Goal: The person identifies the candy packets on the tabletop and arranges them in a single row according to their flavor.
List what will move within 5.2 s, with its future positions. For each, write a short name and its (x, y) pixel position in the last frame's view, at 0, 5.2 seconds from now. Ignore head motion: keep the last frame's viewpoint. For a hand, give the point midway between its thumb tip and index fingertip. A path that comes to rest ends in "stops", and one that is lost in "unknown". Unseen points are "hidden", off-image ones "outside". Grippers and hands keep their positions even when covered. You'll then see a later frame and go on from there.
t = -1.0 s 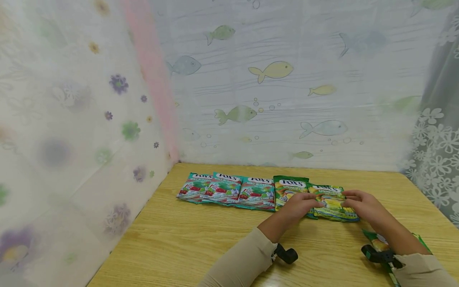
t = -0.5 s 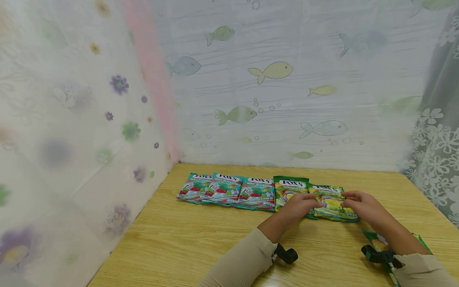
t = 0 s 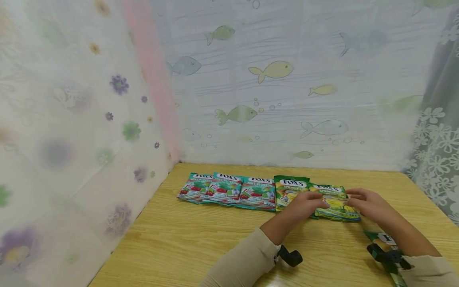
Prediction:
green and yellow Fox's candy packet: (394, 252) (384, 197)
left hand: (324, 200) (358, 208)

